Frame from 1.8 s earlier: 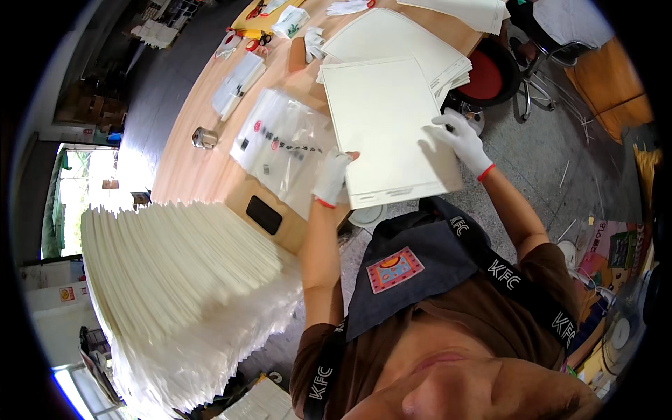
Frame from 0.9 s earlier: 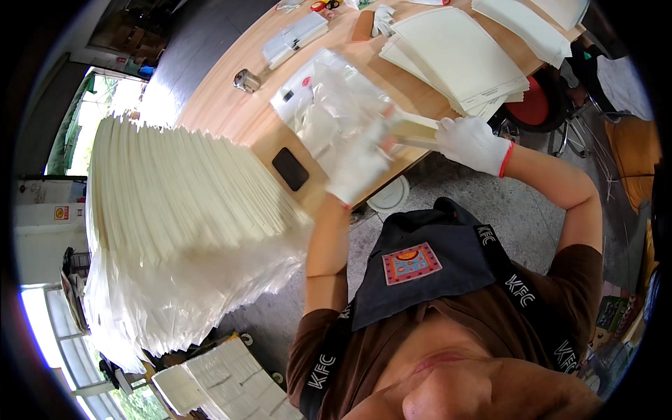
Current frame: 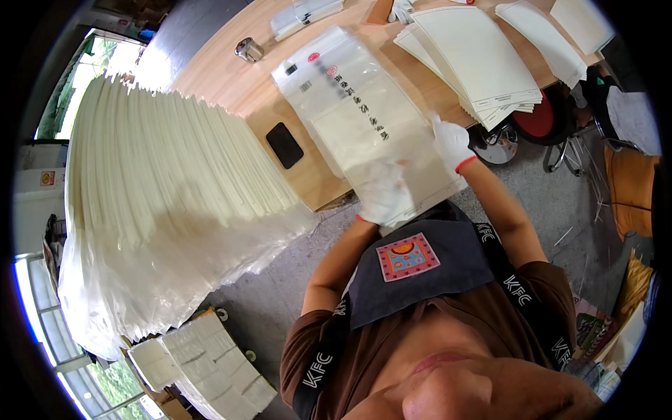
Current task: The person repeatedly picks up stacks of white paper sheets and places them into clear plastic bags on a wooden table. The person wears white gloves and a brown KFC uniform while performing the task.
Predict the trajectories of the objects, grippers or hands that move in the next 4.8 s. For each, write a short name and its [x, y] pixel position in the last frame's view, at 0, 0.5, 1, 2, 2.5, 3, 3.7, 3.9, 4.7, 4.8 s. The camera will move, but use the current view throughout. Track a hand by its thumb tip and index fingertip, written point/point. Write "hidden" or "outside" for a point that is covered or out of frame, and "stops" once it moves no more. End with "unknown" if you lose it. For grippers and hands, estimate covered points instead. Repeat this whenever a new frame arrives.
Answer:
white paper sheets: [386, 142] [382, 154] [374, 128] [71, 196] hidden hidden hidden hidden hidden hidden
clear printed plastic bag: [365, 121] [384, 160] [376, 136] [75, 202] hidden hidden hidden hidden hidden hidden
white paper sheets: hidden hidden hidden hidden hidden hidden [470, 60] [470, 60] [477, 69] [451, 106]
clear printed plastic bag: hidden hidden hidden hidden [349, 101] [345, 102] [356, 110] [387, 108] [372, 90] [352, 98]
left hand: [389, 172]/[388, 169] [373, 250]/[368, 250] [350, 213]/[350, 214] [88, 303]/[87, 306] [363, 169]/[355, 158] [364, 116]/[363, 123] [435, 139]/[445, 128] [451, 172]/[462, 159] [434, 96]/[442, 100] [429, 102]/[434, 103]
right hand: [433, 133]/[433, 122] [457, 214]/[462, 211] [457, 168]/[458, 170] [68, 168]/[101, 161] [388, 169]/[392, 181] [388, 133]/[386, 142] [394, 126]/[397, 134] [408, 154]/[411, 152] [464, 116]/[467, 112] [448, 151]/[447, 134]

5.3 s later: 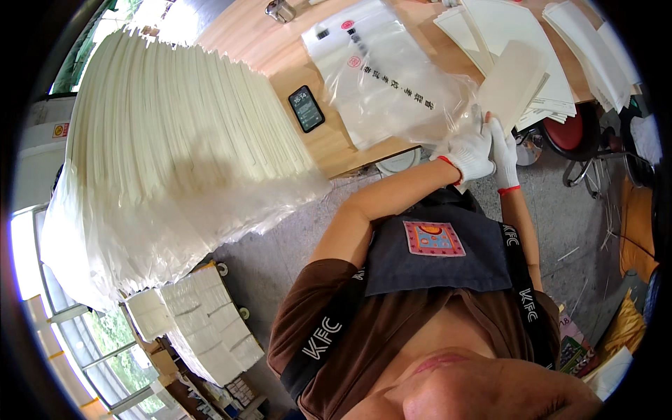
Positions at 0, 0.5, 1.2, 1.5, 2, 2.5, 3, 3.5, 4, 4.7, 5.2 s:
white paper sheets: [502, 105] [436, 107] [435, 121] [432, 107] [399, 106] [392, 130] [401, 116] [402, 104] [118, 111] hidden hidden
clear printed plastic bag: [397, 94] [361, 85] [374, 71] [392, 76] [370, 83] [386, 98] [399, 121] [402, 115] [131, 133] hidden hidden
clear printed plastic bag: hidden hidden hidden hidden hidden hidden hidden hidden hidden [385, 87] [375, 71]
left hand: [483, 152]/[479, 117] [415, 86]/[421, 62] [439, 123]/[454, 113] [453, 151]/[469, 146] [447, 118]/[453, 114] [367, 158]/[363, 155] [380, 193]/[376, 193] [372, 176]/[373, 177] [60, 291]/[71, 242] [262, 235]/[254, 228] [392, 104]/[387, 107]
right hand: [490, 123]/[489, 115] [480, 142]/[485, 131] [461, 124]/[458, 111] [452, 112]/[451, 100] [429, 132]/[429, 115] [463, 135]/[465, 124] [466, 176]/[471, 178] [464, 148]/[461, 148] [327, 63]/[299, 52] [329, 71]/[347, 94] [437, 137]/[433, 148]

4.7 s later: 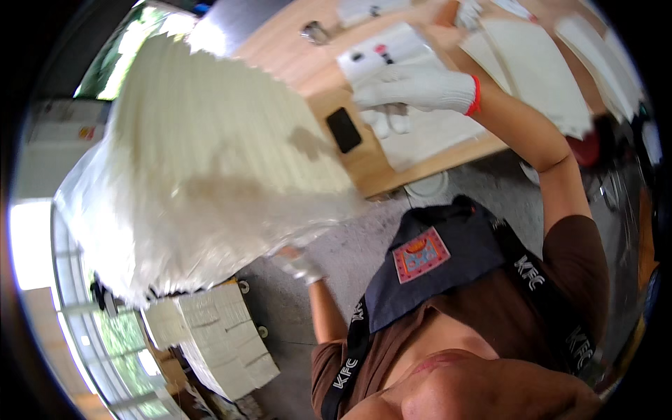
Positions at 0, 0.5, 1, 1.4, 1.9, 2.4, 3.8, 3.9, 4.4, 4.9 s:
white paper sheets: hidden hidden hidden [548, 79] [548, 76] [520, 125] [429, 108] [433, 127] [429, 165] [425, 123]
clear printed plastic bag: [415, 110] [406, 95] [411, 99] [445, 113] [417, 87] [413, 91] [409, 93] [407, 104] [422, 144] [427, 132]
left hand: [290, 250]/[282, 242] [423, 128]/[418, 131] [376, 74]/[376, 67] [474, 154]/[486, 146] [458, 114]/[459, 110] [471, 125]/[474, 124] [477, 153]/[493, 142] [452, 148]/[458, 135] [395, 217]/[390, 220] [392, 227]/[387, 223]
right hand: [362, 94]/[379, 116] [466, 161]/[461, 172] [438, 116]/[444, 115] [407, 117]/[408, 112] [526, 128]/[531, 120] [517, 162]/[519, 155] [440, 127]/[437, 108] [450, 164]/[448, 146] [489, 196]/[494, 193] [505, 202]/[509, 205]

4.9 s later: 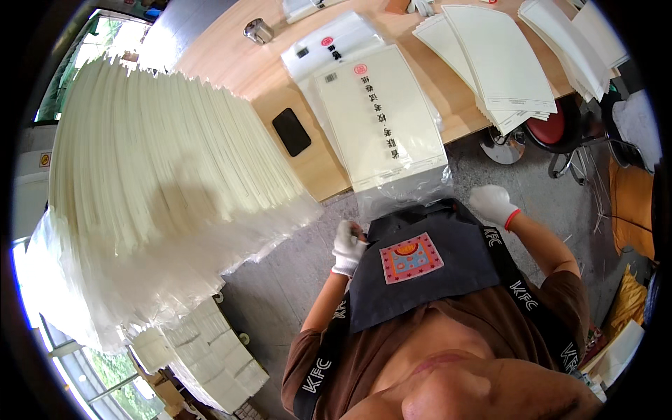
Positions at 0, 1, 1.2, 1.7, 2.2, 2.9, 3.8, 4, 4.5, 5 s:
white paper sheets: [381, 118] [34, 223] [77, 203] hidden hidden hidden hidden hidden hidden hidden
clear printed plastic bag: [383, 126] [36, 229] [81, 211] hidden hidden hidden hidden hidden hidden hidden
white paper sheets: hidden hidden hidden hidden hidden [510, 66] [493, 105] [473, 124] [481, 120] [424, 134]
clear printed plastic bag: hidden hidden hidden [365, 91] [362, 87] [396, 106] [366, 98] [359, 97] [372, 105] [360, 92]
left hand: [360, 227]/[354, 224] [54, 325]/[59, 320] [127, 321]/[117, 318] [386, 149]/[381, 139] [373, 102]/[368, 110] [450, 171]/[460, 163] [445, 105]/[449, 107] [430, 123]/[437, 123] [404, 107]/[404, 80] [417, 190]/[430, 174]
right hand: [471, 187]/[475, 189] [52, 139]/[64, 151] [86, 115]/[110, 128] [440, 135]/[438, 149] [387, 111]/[383, 121] [383, 116]/[390, 112] [467, 151]/[467, 137] [496, 141]/[491, 133] [486, 150]/[489, 147] [433, 132]/[432, 123]

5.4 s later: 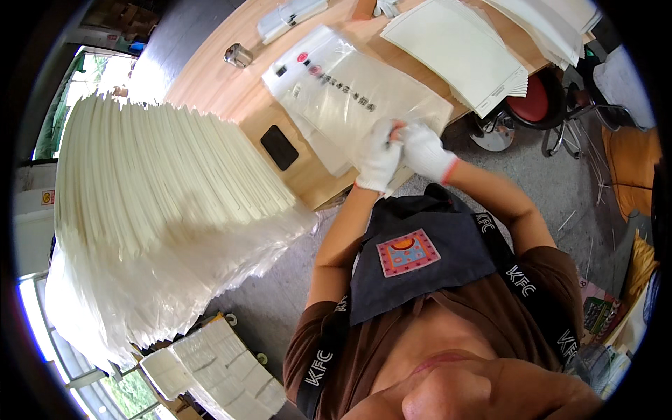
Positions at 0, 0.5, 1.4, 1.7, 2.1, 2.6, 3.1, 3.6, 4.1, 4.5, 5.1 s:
white paper sheets: [380, 115] [380, 156] [369, 117] [370, 118] [238, 92] [67, 233] hidden hidden hidden hidden hidden
clear printed plastic bag: [355, 100] [364, 137] [372, 124] [373, 125] [247, 104] [70, 242] hidden hidden hidden hidden hidden
white paper sheets: hidden hidden hidden hidden hidden hidden hidden hidden hidden [463, 52] [466, 73]
clear printed plastic bag: hidden hidden hidden hidden hidden hidden [335, 99] [337, 97] [332, 90] [358, 94] [379, 107]
left hand: [400, 139]/[405, 129] [361, 218]/[354, 222] [365, 224]/[360, 223] [355, 195]/[357, 198] [212, 226]/[206, 233] [85, 333]/[86, 331] [355, 184]/[349, 175] [353, 115]/[351, 120] [353, 89]/[352, 83] [410, 131]/[414, 121] [427, 104]/[430, 104]
right hand: [398, 145]/[391, 130] [452, 165]/[452, 154] [460, 183]/[466, 183] [441, 138]/[442, 140] [336, 110]/[316, 116] [61, 194]/[79, 195] [390, 116]/[391, 130] [380, 130]/[379, 142] [376, 112]/[377, 112] [396, 139]/[389, 132] [459, 132]/[460, 123]

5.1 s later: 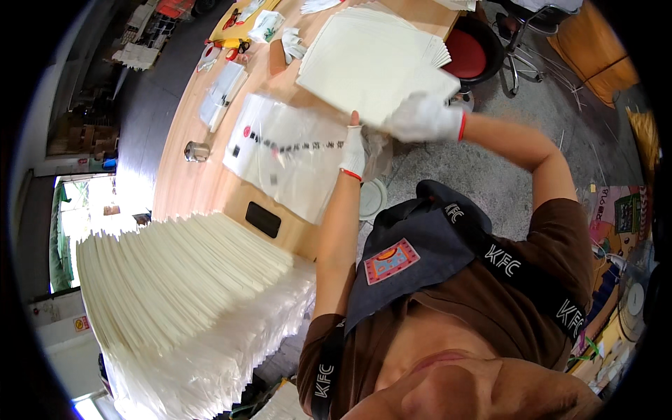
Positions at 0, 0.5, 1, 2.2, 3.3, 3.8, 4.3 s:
white paper sheets: [378, 79] [378, 122] [324, 173] [334, 184] [264, 185] [76, 359] hidden
clear printed plastic bag: [320, 150] [309, 175] [277, 195] [302, 161] [265, 196] [81, 365] hidden
left hand: [367, 121]/[371, 119] [384, 164]/[366, 138] [277, 179]/[269, 156] [328, 224]/[325, 228] [293, 214]/[289, 222] outside [328, 268]/[322, 263]
right hand: [404, 134]/[402, 125] [388, 140]/[387, 128] [396, 156]/[394, 146] [380, 150]/[383, 143] [350, 175]/[338, 183] [75, 304]/[92, 307] [299, 170]/[309, 180]

